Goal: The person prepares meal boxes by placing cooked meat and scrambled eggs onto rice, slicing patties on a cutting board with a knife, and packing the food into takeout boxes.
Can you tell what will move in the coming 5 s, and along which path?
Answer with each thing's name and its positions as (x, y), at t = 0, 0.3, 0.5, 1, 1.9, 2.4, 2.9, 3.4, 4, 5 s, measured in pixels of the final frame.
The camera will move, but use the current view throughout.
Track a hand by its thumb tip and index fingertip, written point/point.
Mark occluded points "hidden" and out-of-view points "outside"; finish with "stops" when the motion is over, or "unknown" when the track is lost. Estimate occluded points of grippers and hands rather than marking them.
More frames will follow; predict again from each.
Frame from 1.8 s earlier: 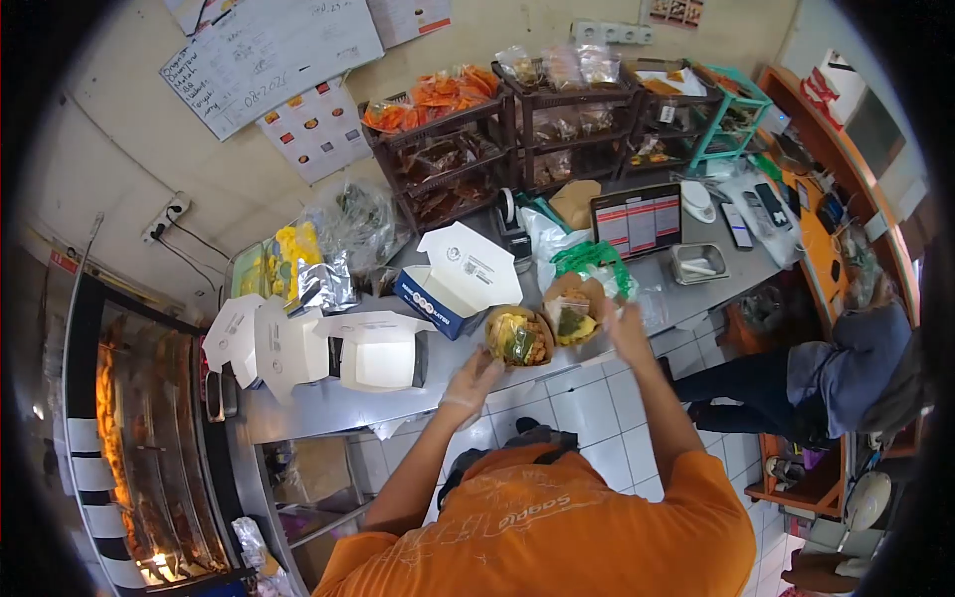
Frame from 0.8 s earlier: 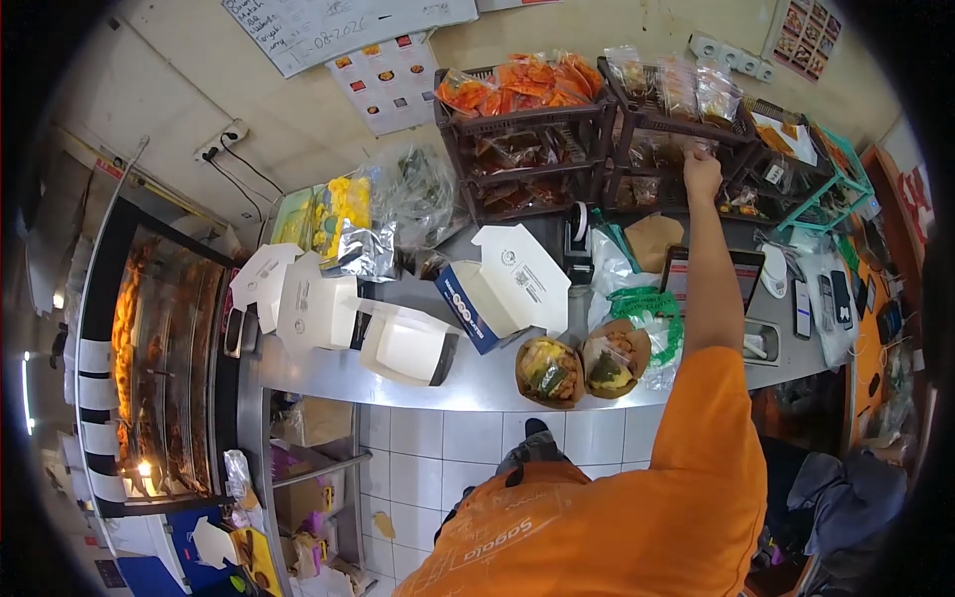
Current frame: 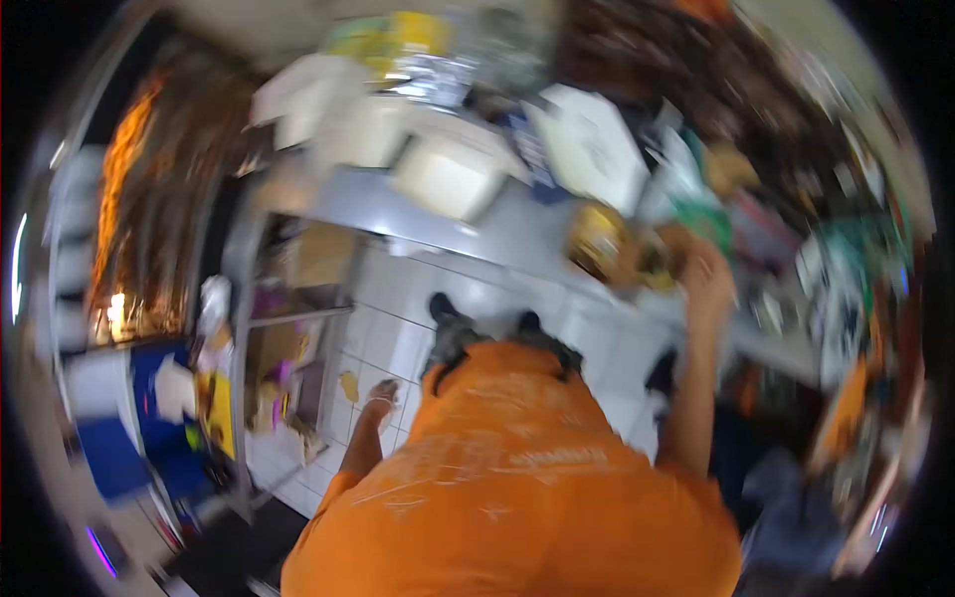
printed order receipt: (59, 255) (59, 255) (59, 255) (62, 294) (655, 314) (629, 309) hidden hidden hidden hidden
white and blue takeout box: (452, 169) (452, 169) (452, 169) (452, 169) (452, 169) (452, 169) (453, 163) (298, 242) (209, 238) (213, 240)
white and blue takeout box: (575, 146) (575, 146) (575, 146) (575, 146) (575, 146) (575, 146) (569, 137) (523, 147) (445, 168) (401, 173)
left hand: (406, 388)/(403, 378) (270, 327)/(260, 328) (109, 325)/(110, 332) (87, 270)/(88, 270) (632, 314)/(646, 300) (670, 265)/(665, 261) (440, 209)/(442, 199) (289, 305)/(290, 302) (229, 262)/(209, 247) (213, 361)/(197, 359)
right hand: (690, 256)/(691, 243) (676, 230)/(692, 227) (597, 228)/(619, 210) (414, 256)/(438, 233) (655, 314)/(660, 323) (645, 281)/(655, 283) (548, 153)/(577, 131) (491, 203)/(500, 192) (428, 163)/(439, 141) (208, 371)/(211, 358)

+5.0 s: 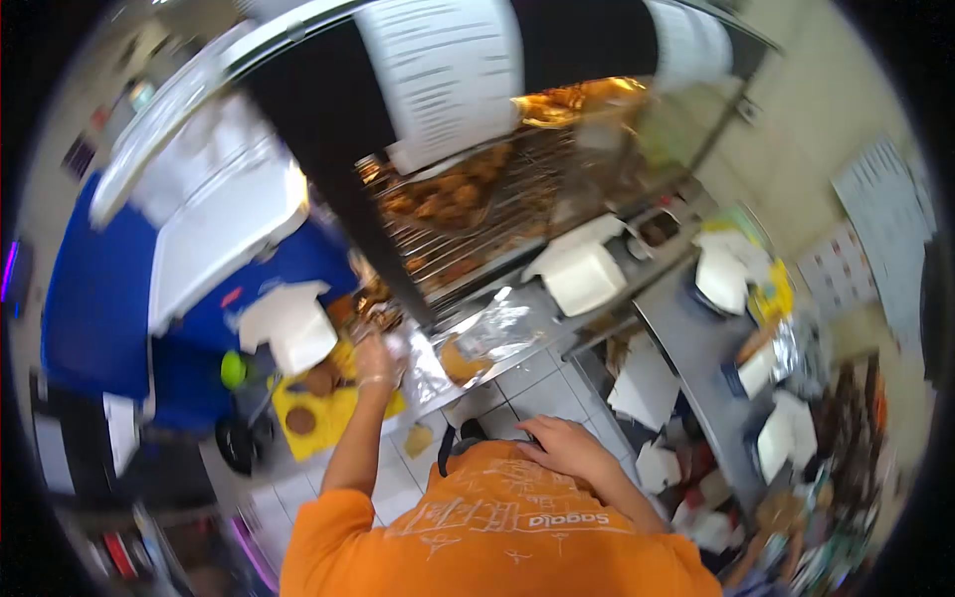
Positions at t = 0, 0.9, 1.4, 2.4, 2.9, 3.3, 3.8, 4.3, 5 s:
white cardboard cover sheet: (122, 430) (122, 430) (122, 430) (122, 430) (122, 430) (122, 430) (120, 430) (118, 430) (60, 396)
left hand: (404, 360)/(378, 334) (398, 362)/(389, 354) (393, 358)/(381, 354) (230, 271)/(232, 266) (263, 217)/(278, 216) (199, 386)/(212, 352) (141, 493)/(155, 480) (117, 442)/(124, 431) (88, 427)/(96, 411)
right hand: (523, 447)/(524, 426) (585, 455)/(583, 434) (606, 456)/(604, 436) (500, 422)/(513, 416) (466, 410)/(478, 409) (490, 430)/(498, 431) (461, 520)/(473, 509) (271, 511)/(281, 502) (59, 416)/(60, 400)

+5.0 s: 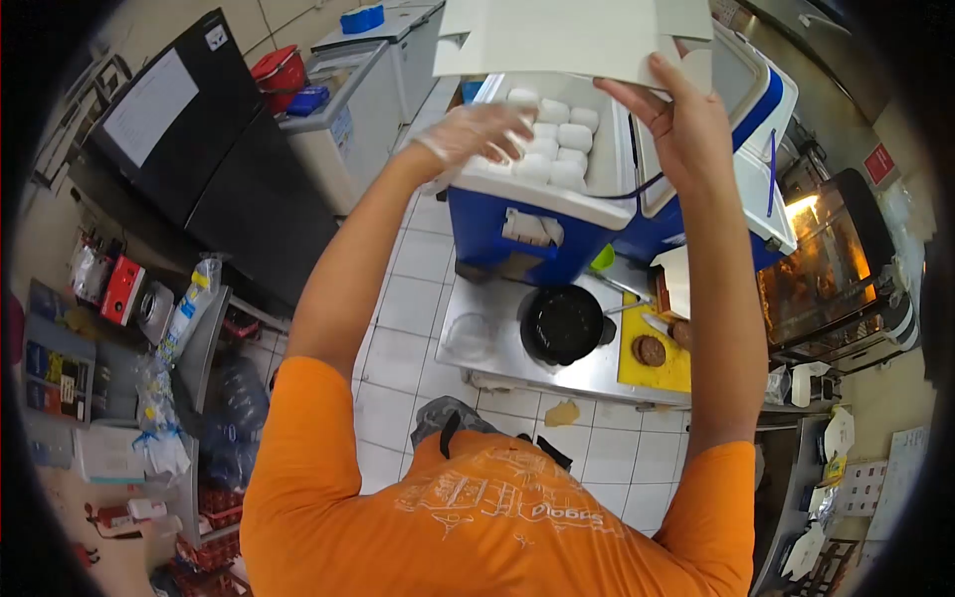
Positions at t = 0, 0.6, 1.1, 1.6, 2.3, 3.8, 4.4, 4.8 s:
white cardboard cover sheet: (571, 37) (559, 93) (581, 126) (720, 270) hidden hidden hidden hidden
wrapped white rice ball: hidden hidden (512, 136) (692, 501) (782, 448) (807, 377) hidden hidden
kitchen knife: (696, 349) (696, 349) (696, 349) (696, 349) (696, 349) (696, 349) (685, 339) (715, 345)
brown meat patty: (685, 335) (685, 335) (685, 335) (685, 335) (685, 335) (685, 335) (692, 362) (690, 362)
brown meat patty: (648, 351) (648, 351) (648, 351) (648, 351) hidden (669, 330) (652, 350) (652, 350)
left hand: (521, 117)/(531, 122) (549, 188)/(560, 173) (523, 122)/(532, 116) (699, 483)/(685, 493) (698, 357)/(707, 341) (683, 334)/(672, 324) (695, 382)/(698, 351) (693, 380)/(687, 348)
right hand: (649, 67)/(637, 57) (609, 98)/(599, 99) (611, 138)/(628, 155) (681, 509)/(709, 495) (788, 444)/(784, 442) (808, 371)/(809, 372) (712, 363)/(714, 351) (732, 362)/(737, 353)

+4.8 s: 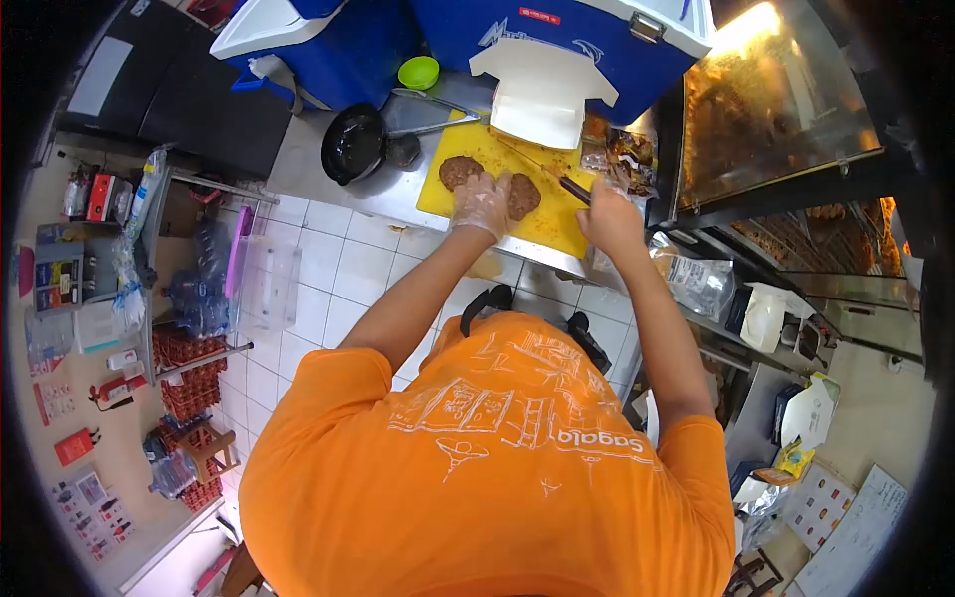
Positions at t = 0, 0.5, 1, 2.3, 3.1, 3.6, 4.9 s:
kitchen knife: (552, 175) (601, 217) (602, 220) (631, 236) (575, 216) (562, 215) (581, 211)
brown meat patty: (519, 196) (523, 193) (538, 208) (562, 199) (554, 202) (554, 202) (546, 198)
left hand: (513, 219)/(505, 173) (530, 200)/(511, 168) (537, 224)/(536, 181) (567, 215)/(570, 176) (525, 196)/(554, 162) (517, 206)/(555, 175) (527, 222)/(520, 186)
right hand: (586, 208)/(600, 196) (624, 277)/(632, 273) (634, 281)/(636, 276) (649, 298)/(641, 295) (587, 256)/(600, 257) (573, 249)/(585, 253) (592, 264)/(603, 274)

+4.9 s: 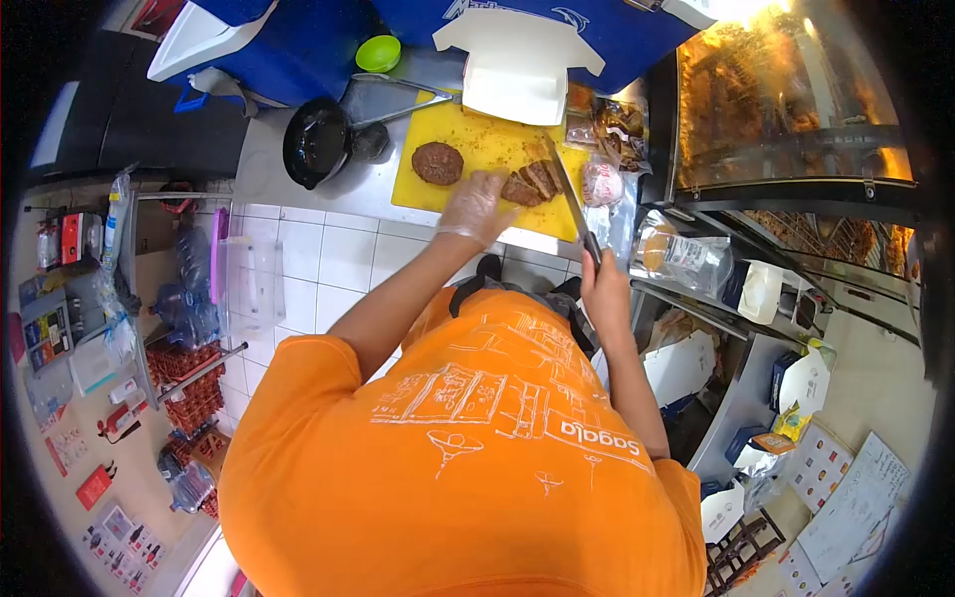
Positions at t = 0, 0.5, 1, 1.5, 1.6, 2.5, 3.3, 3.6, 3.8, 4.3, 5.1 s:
kitchen knife: (571, 201) (581, 217) (540, 215) (537, 210) (542, 193) (595, 252) (552, 188) (546, 183) stops
brown meat patty: (531, 184) (542, 182) (542, 184) (542, 184) (542, 184) (543, 186) (537, 175) (649, 238) (747, 312) (779, 318) (780, 316)
left hand: (512, 211)/(501, 173) (526, 210)/(524, 169) (496, 190)/(527, 145) (492, 193)/(526, 155) (488, 200)/(520, 167) (534, 201)/(554, 179) (536, 167)/(542, 152) (645, 224)/(647, 205) (749, 318)/(749, 301) (770, 319)/(784, 300) (736, 335)/(726, 321)
right hand: (585, 255)/(596, 262) (589, 276)/(592, 281) (555, 256)/(571, 260) (547, 245)/(564, 248) (566, 249)/(580, 253) (606, 308)/(604, 316) (579, 248)/(590, 235) (595, 280)/(611, 260) (647, 359)/(660, 345) (731, 444)/(740, 439) (900, 390)/(908, 377)

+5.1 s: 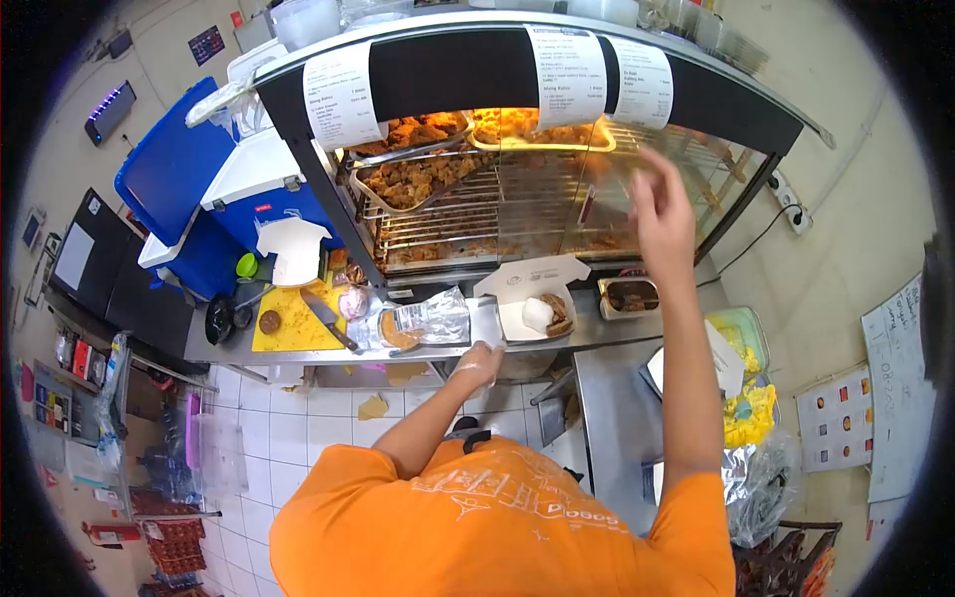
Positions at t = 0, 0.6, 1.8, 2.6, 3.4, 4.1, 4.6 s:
printed order receipt: (569, 76) (652, 245) outside outside stops
white and blue takeout box: (531, 303) (535, 304) (578, 365) outside stops
wrapped white rice ball: (536, 313) (538, 314) (568, 380) outside stops
brown meat patty: (557, 313) (559, 323) hidden outside stops
left hand: (500, 357)/(491, 353) (509, 332)/(509, 326) (530, 380)/(534, 376) outside (778, 494)/(776, 488) (766, 497)/(771, 485) (779, 480)/(777, 470)
right hand: (637, 180)/(640, 158) (667, 255)/(664, 253) outside outside outside outside unknown

